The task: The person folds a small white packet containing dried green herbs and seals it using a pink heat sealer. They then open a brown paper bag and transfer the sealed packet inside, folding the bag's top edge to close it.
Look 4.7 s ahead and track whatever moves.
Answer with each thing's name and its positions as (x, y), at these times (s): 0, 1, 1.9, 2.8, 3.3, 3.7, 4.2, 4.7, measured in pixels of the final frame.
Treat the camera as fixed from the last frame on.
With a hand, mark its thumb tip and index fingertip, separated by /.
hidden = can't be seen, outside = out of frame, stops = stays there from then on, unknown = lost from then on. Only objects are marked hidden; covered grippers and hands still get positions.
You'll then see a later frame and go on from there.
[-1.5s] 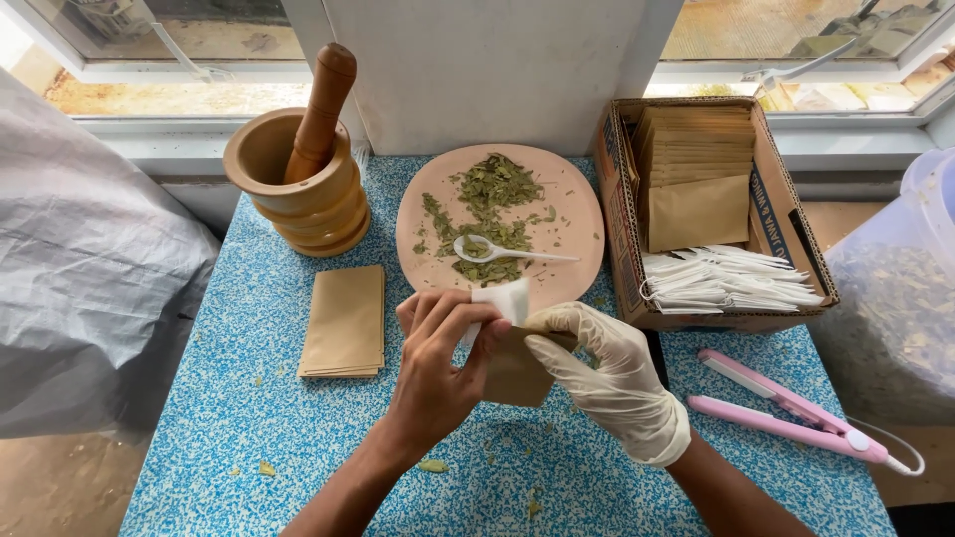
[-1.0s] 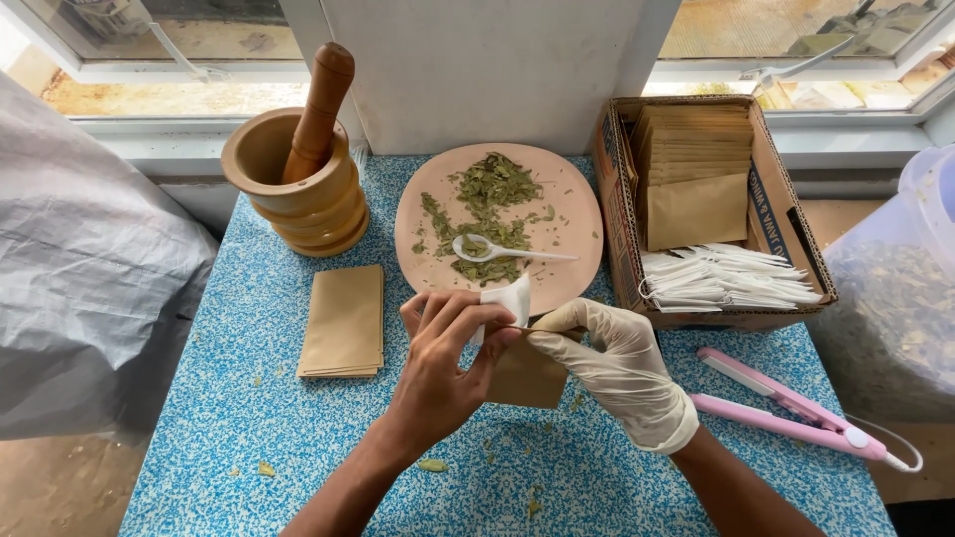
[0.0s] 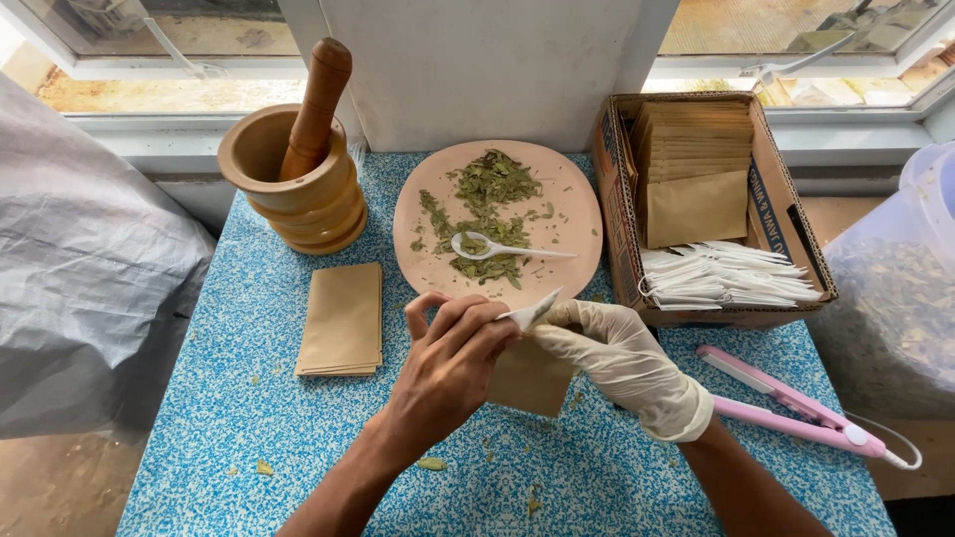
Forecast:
brown paper bag: (531, 373) (531, 426) (506, 316) (513, 329) (492, 302) (488, 300) (479, 296) (493, 322)
small white herb packet: (527, 313) (541, 332) (491, 307) (499, 311) (501, 309) (501, 315) (494, 312) (467, 257)
left hand: (511, 341)/(514, 331) (520, 352)/(529, 359) (530, 338)/(511, 327) (528, 341)/(518, 337) (519, 336)/(516, 337) (515, 333)/(513, 338) (510, 332)/(508, 335) (513, 322)/(479, 283)
right hand: (538, 333)/(531, 338) (547, 347)/(547, 348) (526, 339)/(532, 326) (519, 350)/(527, 338) (524, 344)/(527, 335) (548, 346)/(536, 328) (527, 339)/(512, 311) (540, 330)/(530, 308)

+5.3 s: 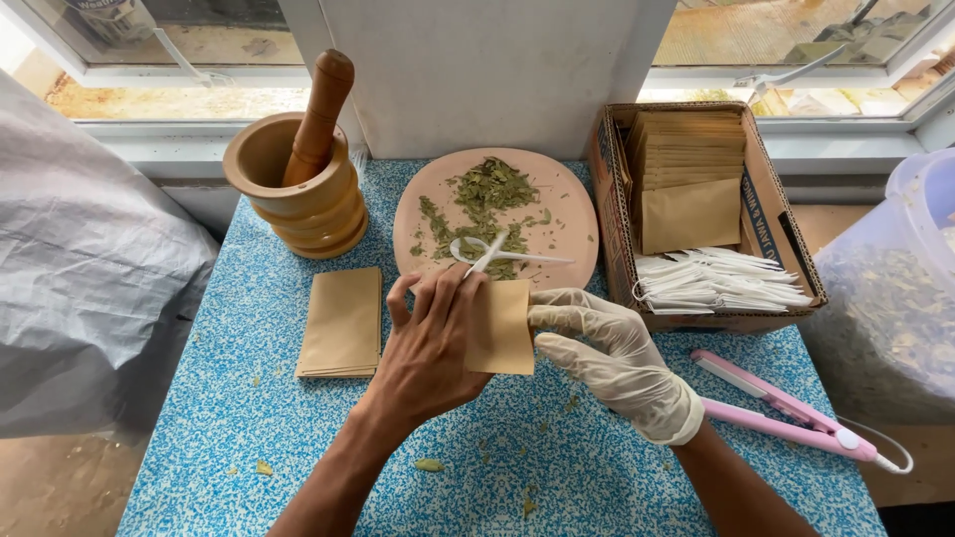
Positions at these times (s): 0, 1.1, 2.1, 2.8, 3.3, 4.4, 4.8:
left hand: (494, 352)/(482, 280) (483, 338)/(479, 281) (489, 342)/(488, 286) (482, 341)/(484, 285) (474, 336)/(482, 281) (462, 326)/(473, 276) (454, 325)/(465, 276)
right hand: (535, 341)/(520, 313) (493, 348)/(484, 337) (496, 365)/(485, 332) (509, 377)/(500, 356) (497, 376)/(494, 344) (513, 350)/(505, 318) (540, 353)/(530, 318)

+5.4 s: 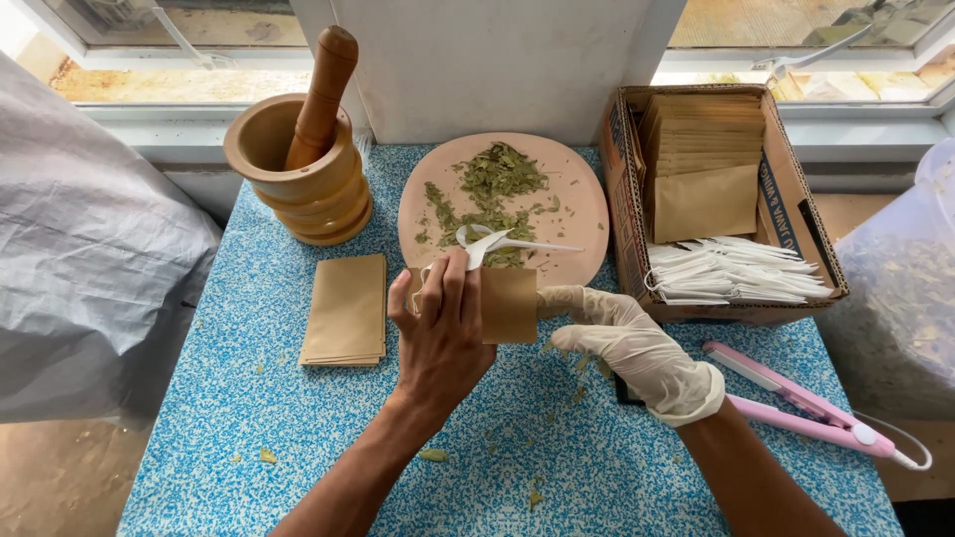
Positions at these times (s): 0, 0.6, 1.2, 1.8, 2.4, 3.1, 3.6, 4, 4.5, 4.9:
brown paper bag: (491, 304) (500, 306) (509, 313) (509, 310) (513, 313) (517, 340) (508, 341) (491, 328) (489, 327) (489, 321)
small white herb packet: (480, 249) (482, 252) (487, 257) (488, 246) (491, 249) (533, 281) (535, 296) (510, 275) (507, 274) (507, 264)
left hand: (467, 315)/(472, 264) (493, 314)/(479, 261) (503, 321)/(485, 264) (500, 316)/(479, 256) (503, 330)/(480, 262) (545, 386)/(520, 284) (527, 368)/(520, 305) (528, 356)/(495, 278) (529, 355)/(493, 278) (530, 349)/(486, 274)
right hand: (548, 344)/(537, 309) (523, 338)/(509, 291) (518, 350)/(502, 305) (534, 341)/(514, 294) (558, 342)/(520, 304) (523, 390)/(492, 334) (525, 387)/(491, 354) (563, 302)/(554, 302) (536, 323)/(538, 308) (533, 329)/(531, 290)

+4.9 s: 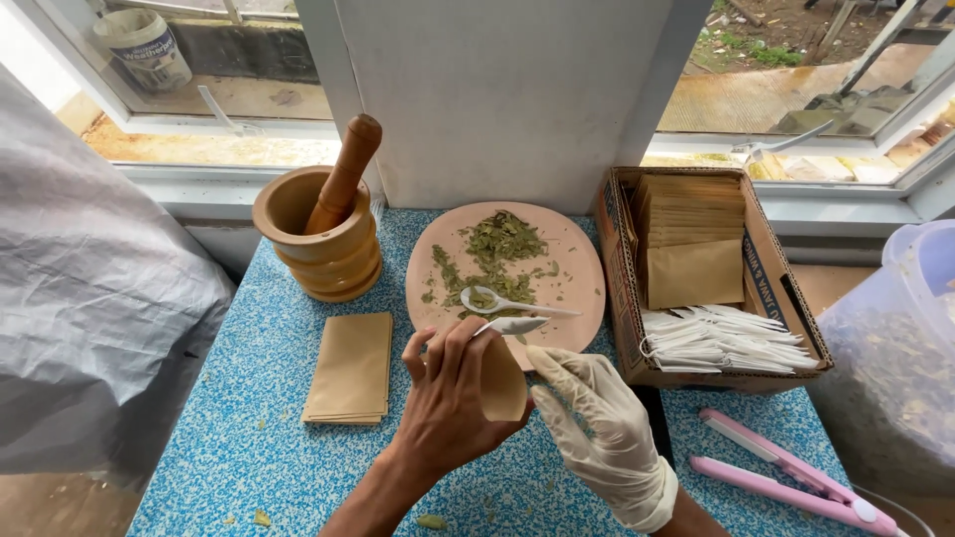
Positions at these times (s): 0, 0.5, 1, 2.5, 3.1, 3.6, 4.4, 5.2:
brown paper bag: (495, 379) (496, 378) (503, 390) (513, 400) (519, 392) (529, 384) (527, 371) (500, 356)
small white herb packet: (512, 325) (509, 327) (525, 338) (540, 349) (506, 338) (512, 353) (514, 359) (492, 355)
left hand: (533, 408)/(493, 333) (539, 410)/(490, 336) (545, 421)/(507, 346) (562, 466)/(521, 350) (549, 403)/(520, 370) (543, 401)/(529, 382) (532, 393)/(526, 385) (520, 380)/(513, 381)
right hand: (538, 388)/(536, 351) (525, 404)/(519, 363) (541, 383)/(526, 366) (546, 389)/(541, 371) (543, 392)/(547, 377) (550, 388)/(546, 380) (531, 403)/(534, 375) (550, 403)/(548, 361)

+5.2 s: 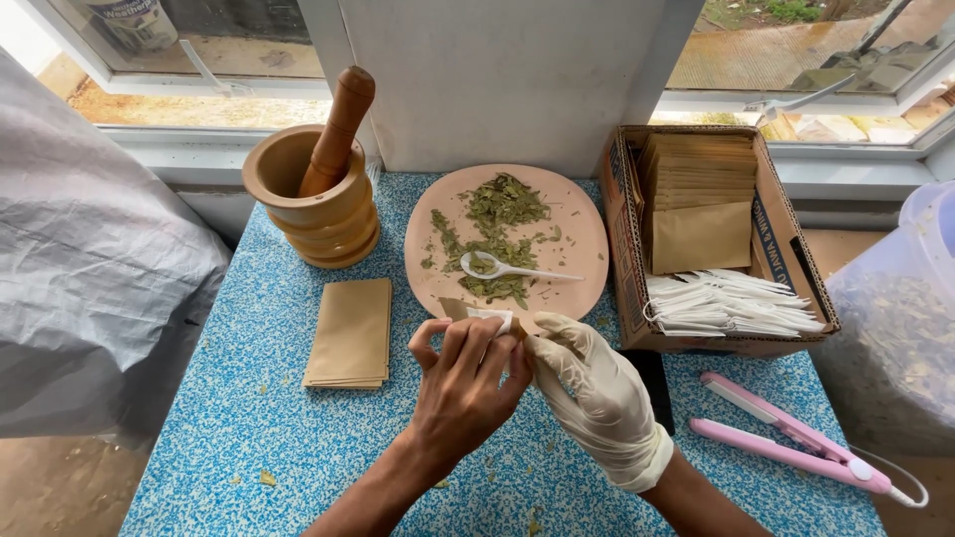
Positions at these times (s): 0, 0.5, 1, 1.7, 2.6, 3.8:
brown paper bag: (500, 321) (506, 334) (507, 336) (507, 339) (508, 336) (510, 344)
small white herb packet: (491, 319) (469, 265) (514, 292) (511, 293) (511, 292) (520, 301)
left hand: (520, 344)/(512, 346) (556, 381)/(486, 284) (551, 381)/(500, 300) (547, 379)/(496, 301) (543, 368)/(498, 300) (549, 378)/(506, 306)
right hand: (550, 367)/(548, 326) (543, 352)/(548, 322) (538, 350)/(541, 321) (540, 352)/(534, 325) (546, 340)/(542, 324) (533, 341)/(524, 355)

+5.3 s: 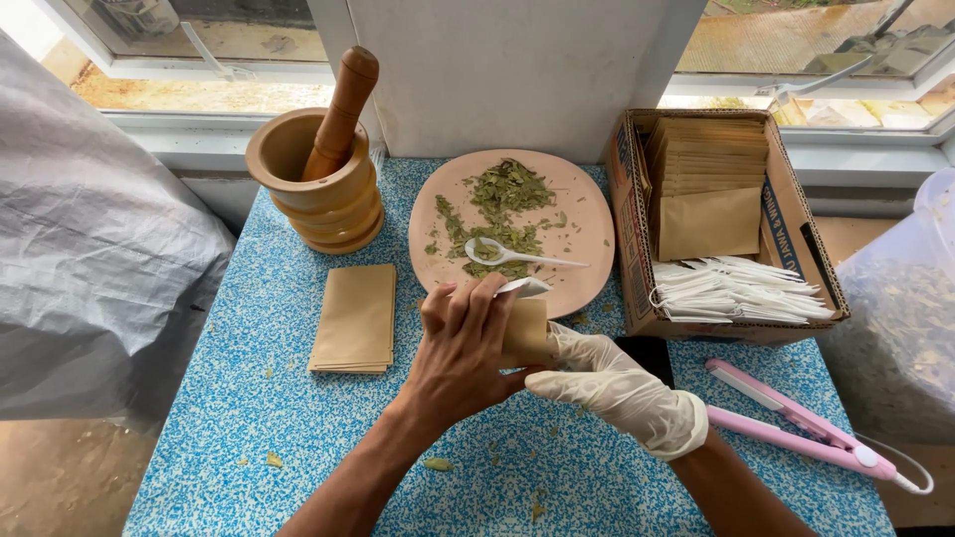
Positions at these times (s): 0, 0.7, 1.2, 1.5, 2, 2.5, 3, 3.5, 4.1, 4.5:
brown paper bag: (510, 330) (507, 330) (499, 322) (499, 320) (502, 321) (501, 321) (499, 322) (520, 345) (496, 322) (489, 315)
small white herb packet: (521, 286) (521, 288) (507, 278) (508, 278) (513, 279) (512, 281) (512, 284) (535, 304) (602, 264) (557, 294)
left hand: (552, 377)/(509, 288) (545, 371)/(506, 293) (543, 359)/(494, 286) (545, 356)/(492, 286) (542, 363)/(493, 283) (529, 357)/(494, 283) (538, 359)/(495, 287) (555, 371)/(524, 306) (528, 343)/(500, 286) (526, 337)/(481, 279)
right hand: (526, 385)/(502, 347) (519, 376)/(507, 322) (519, 362)/(530, 328) (521, 356)/(520, 330) (524, 364)/(525, 303) (522, 371)/(517, 301) (533, 358)/(527, 311) (549, 321)/(552, 285) (608, 281)/(612, 271) (563, 322)/(572, 300)

